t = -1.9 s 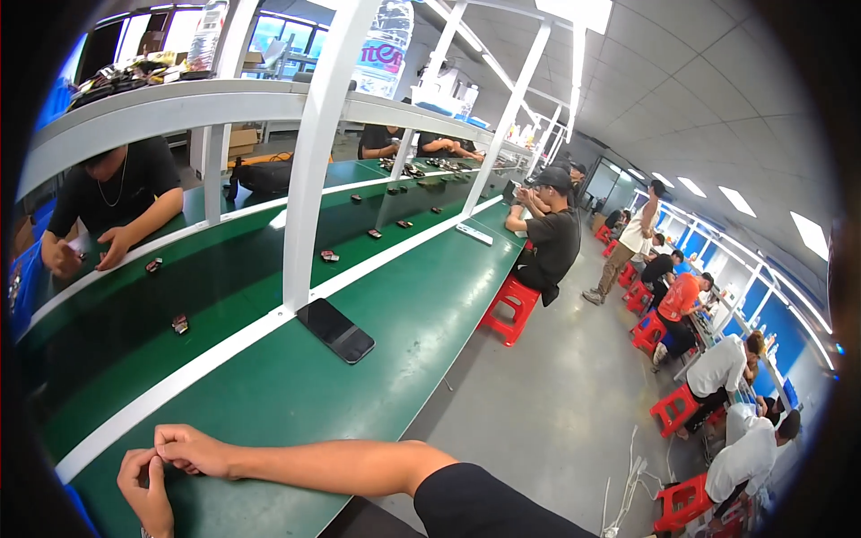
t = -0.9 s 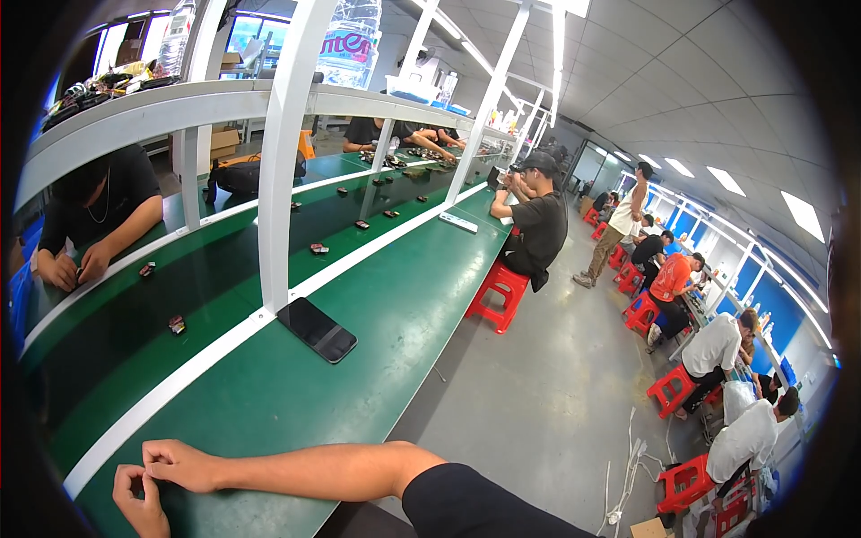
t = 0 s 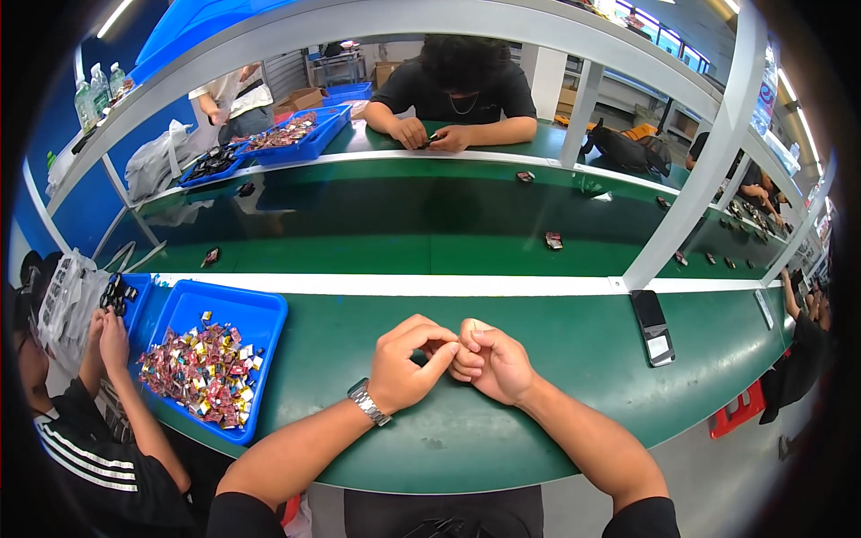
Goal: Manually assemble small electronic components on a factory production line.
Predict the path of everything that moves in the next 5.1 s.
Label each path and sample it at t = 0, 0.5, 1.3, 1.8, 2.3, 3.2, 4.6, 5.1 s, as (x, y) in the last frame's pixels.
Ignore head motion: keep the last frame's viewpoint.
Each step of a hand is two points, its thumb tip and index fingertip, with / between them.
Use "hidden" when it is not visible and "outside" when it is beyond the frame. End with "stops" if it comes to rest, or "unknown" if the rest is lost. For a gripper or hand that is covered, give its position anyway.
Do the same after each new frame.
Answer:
left hand: (451, 345)/(451, 338) (445, 344)/(445, 341) (447, 351)/(443, 350) (435, 343)/(431, 346) (440, 323)/(448, 317) (442, 369)/(456, 350) (436, 353)/(447, 330) (427, 344)/(444, 329)
right hand: (474, 328)/(480, 348) (464, 331)/(465, 349) (456, 333)/(458, 348) (506, 310)/(507, 334) (457, 350)/(450, 330) (468, 347)/(432, 360) (459, 344)/(420, 333) (455, 342)/(416, 329)

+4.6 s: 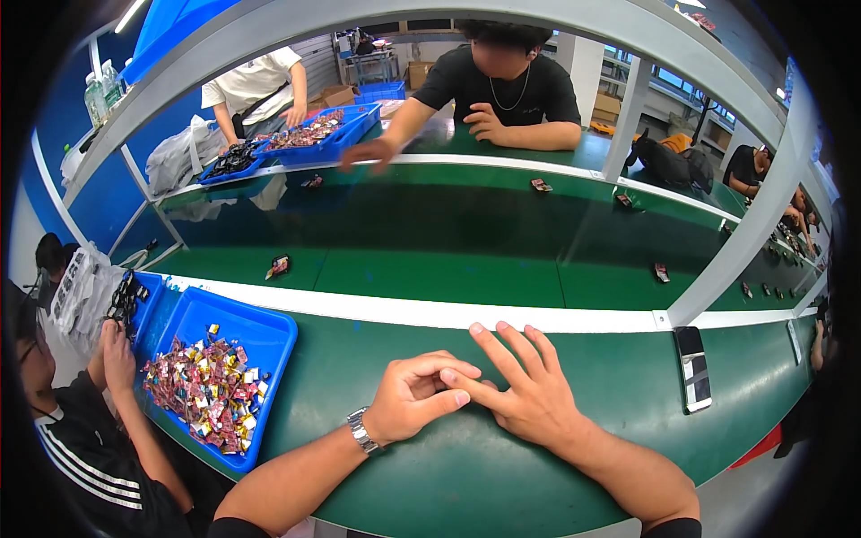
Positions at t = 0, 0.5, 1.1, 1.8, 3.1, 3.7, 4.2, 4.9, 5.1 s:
small black electronic module with ribbon cable: (278, 266) (278, 266) (278, 266) (278, 266) (442, 390) (461, 373) (453, 393) (469, 374) (464, 373)
left hand: (462, 397)/(477, 373) (454, 388)/(474, 371) (453, 388)/(474, 372) (479, 382)/(486, 371) (470, 345)/(481, 337) (451, 361)/(465, 328) (463, 375)/(490, 330) (460, 381)/(469, 346) (456, 373)/(467, 349)
right hand: (489, 384)/(446, 373) (484, 383)/(442, 369) (484, 385)/(444, 371) (457, 297)/(454, 253) (473, 380)/(477, 333) (476, 373)/(467, 351) (484, 380)/(482, 374) (473, 371)/(470, 362) (471, 373)/(468, 366)

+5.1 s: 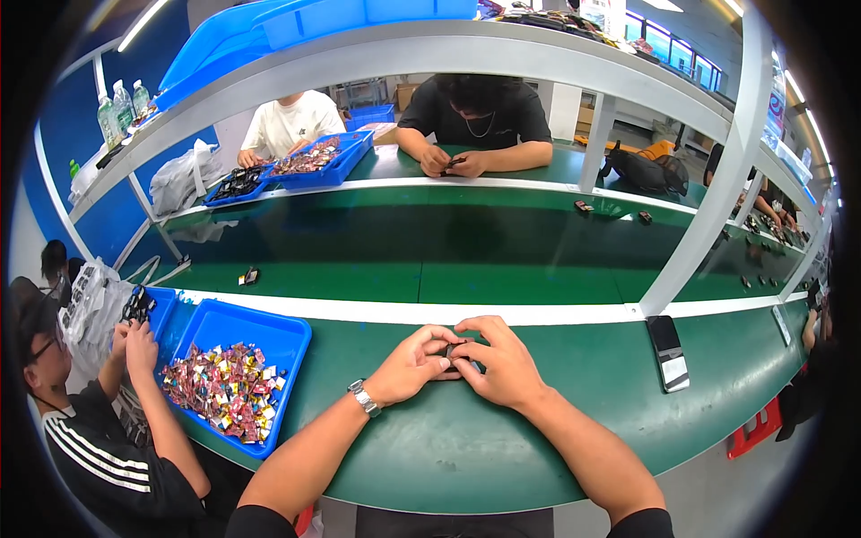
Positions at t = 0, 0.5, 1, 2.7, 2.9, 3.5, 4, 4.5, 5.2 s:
small black electronic module with ribbon cable: (453, 354) (447, 350) (443, 348) (447, 348) (447, 349) (445, 345) (451, 340) (496, 257) (537, 268)
small black electronic module with ribbon cable: (249, 277) (249, 277) (249, 277) (249, 277) (249, 277) (249, 277) (249, 277) (249, 277) (349, 270)
left hand: (449, 363)/(456, 341) (437, 352)/(446, 339) (434, 350)/(440, 335) (438, 344)/(444, 331) (437, 343)/(445, 331) (442, 344)/(446, 331) (443, 342)/(447, 328) (446, 326)/(446, 328) (490, 352)/(487, 342)
right hand: (461, 362)/(458, 355) (452, 361)/(452, 354) (444, 362)/(444, 352) (457, 352)/(453, 342) (459, 349)/(456, 342) (453, 353)/(452, 342) (455, 349)/(451, 339) (486, 265)/(494, 252) (332, 287)/(347, 267)

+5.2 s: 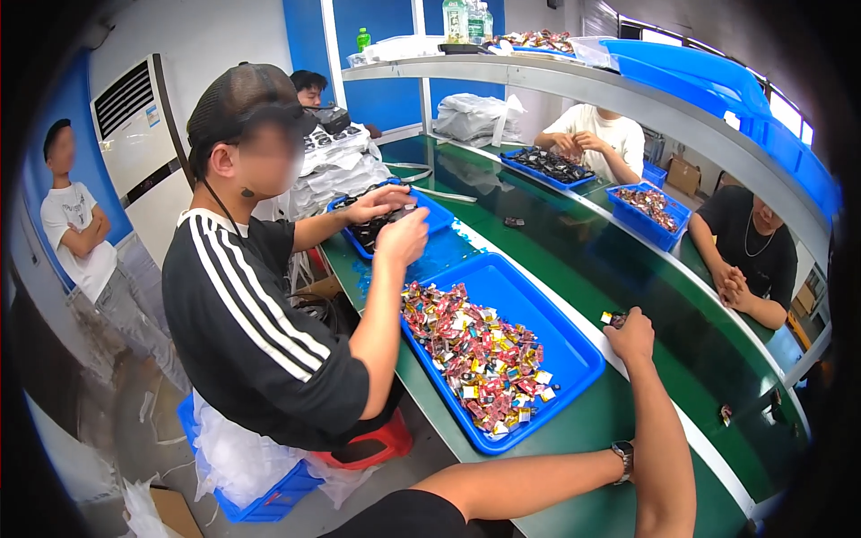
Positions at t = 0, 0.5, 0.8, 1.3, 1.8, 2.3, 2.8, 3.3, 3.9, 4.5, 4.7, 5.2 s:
small black electronic module with ribbon cable: (615, 320) (639, 324) (720, 420) (692, 481) (700, 465) (688, 469) (683, 469) (683, 465) (678, 461) (672, 459) stops
left hand: (671, 472)/(674, 464) (652, 474)/(653, 465) (667, 438)/(669, 437) (668, 448)/(666, 456) (665, 450)/(676, 441) (660, 461)/(672, 453) (660, 464)/(674, 456) (661, 466)/(677, 452) (662, 453)/(672, 446) stops
right hand: (608, 329)/(629, 323) (620, 320)/(637, 308) (686, 421)/(710, 393) (658, 487)/(684, 449) (679, 476)/(690, 447) (668, 479)/(678, 473) (663, 481)/(675, 475) (667, 472)/(672, 468) (664, 469)/(672, 461) stops

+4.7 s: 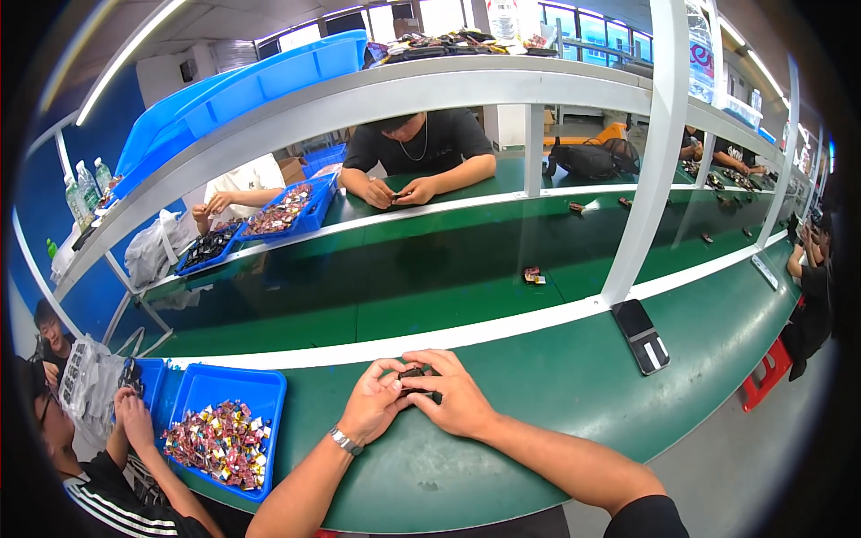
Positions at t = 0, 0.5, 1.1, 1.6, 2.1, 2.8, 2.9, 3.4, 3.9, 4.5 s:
small black electronic module with ribbon cable: (414, 378) (416, 379) (417, 378) (419, 377) (420, 367) (471, 279) stops
left hand: (399, 381)/(402, 367) (404, 384)/(406, 370) (405, 378)/(407, 365) (408, 378)/(410, 365) (401, 373)/(403, 359) (419, 345)/(422, 341) (417, 347)/(421, 343) (417, 399)/(426, 369) (413, 408)/(417, 388) (377, 395)/(377, 378)
right hand: (413, 395)/(405, 382) (416, 391)/(409, 380) (421, 381)/(417, 373) (420, 380)/(414, 375) (413, 385)/(405, 367) (464, 331)/(451, 294) (473, 348)/(458, 311) (456, 380)/(415, 375) (445, 392)/(404, 392) (423, 398)/(393, 387)

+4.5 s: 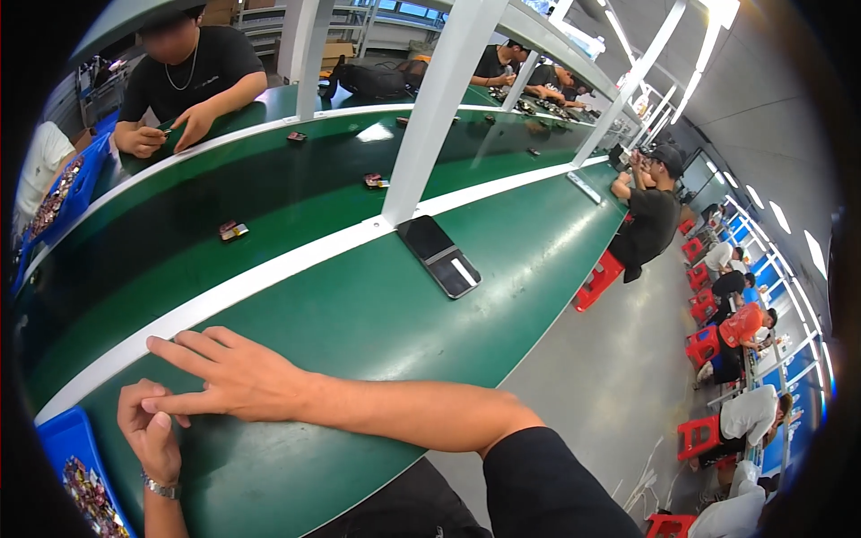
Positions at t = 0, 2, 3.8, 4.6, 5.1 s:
left hand: (154, 414)/(151, 389) (225, 382)/(222, 383) (223, 452)/(206, 440) (216, 411)/(199, 412) (239, 368)/(236, 345)
right hand: (199, 400)/(160, 400) (238, 358)/(200, 335) (235, 421)/(200, 450) (237, 365)/(183, 352) (63, 351)/(52, 322)

